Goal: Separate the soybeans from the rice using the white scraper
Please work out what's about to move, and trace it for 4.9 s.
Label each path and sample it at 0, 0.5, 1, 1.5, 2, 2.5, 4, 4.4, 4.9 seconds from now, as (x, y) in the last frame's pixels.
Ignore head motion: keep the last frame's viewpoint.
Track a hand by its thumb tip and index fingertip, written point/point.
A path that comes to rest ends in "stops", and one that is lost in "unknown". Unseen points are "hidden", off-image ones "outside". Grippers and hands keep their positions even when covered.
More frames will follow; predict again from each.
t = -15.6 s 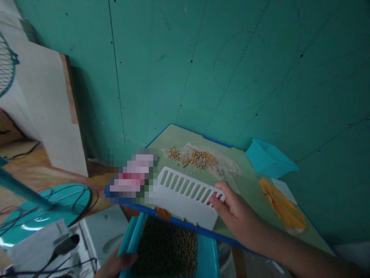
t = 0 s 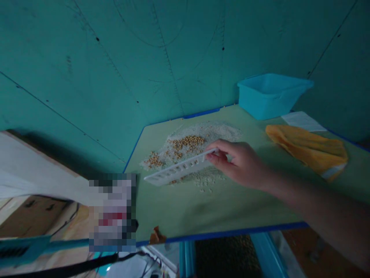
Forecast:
white slotted scraper: (180, 168) (184, 167) (182, 174) (182, 182) (193, 168) (196, 172) (204, 202) (195, 180) (174, 179)
teal tub holding beans: hidden hidden (210, 272) (209, 270) (207, 270) (207, 271) (222, 269) (206, 264) (162, 274)
right hand: (207, 157)/(205, 156) (207, 158)/(205, 157) (207, 166)/(205, 166) (206, 170)/(206, 170) (211, 155)/(214, 158) (212, 153)/(218, 159) (218, 181)/(221, 184) (211, 158)/(213, 161) (183, 159)/(190, 162)

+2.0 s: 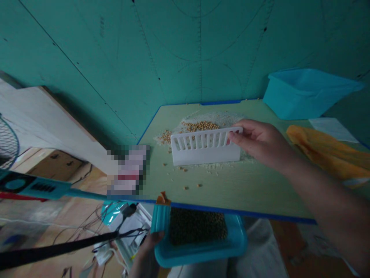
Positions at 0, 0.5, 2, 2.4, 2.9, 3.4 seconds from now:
white slotted scraper: (206, 147) (209, 150) (210, 178) (205, 158) (184, 154) (175, 177)
teal tub holding beans: (199, 234) (199, 235) (213, 235) (199, 230) (161, 228) (153, 231)
left hand: (163, 230)/(167, 221) (163, 229)/(168, 219) (175, 225)/(180, 215) (164, 227)/(169, 222) (128, 237)/(132, 229) (120, 242)/(126, 230)
right hand: (227, 136)/(228, 142) (229, 135)/(232, 143) (228, 162)/(230, 166) (226, 140)/(226, 145) (197, 138)/(202, 143) (185, 156)/(192, 160)

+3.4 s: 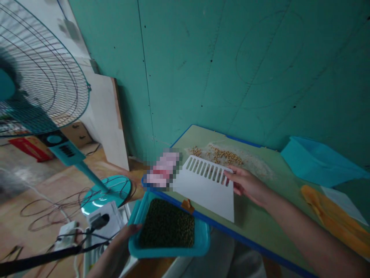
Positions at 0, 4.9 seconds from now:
white slotted scraper: (205, 186) (245, 196)
right hand: (222, 172)/(223, 177) (263, 180)/(265, 188)

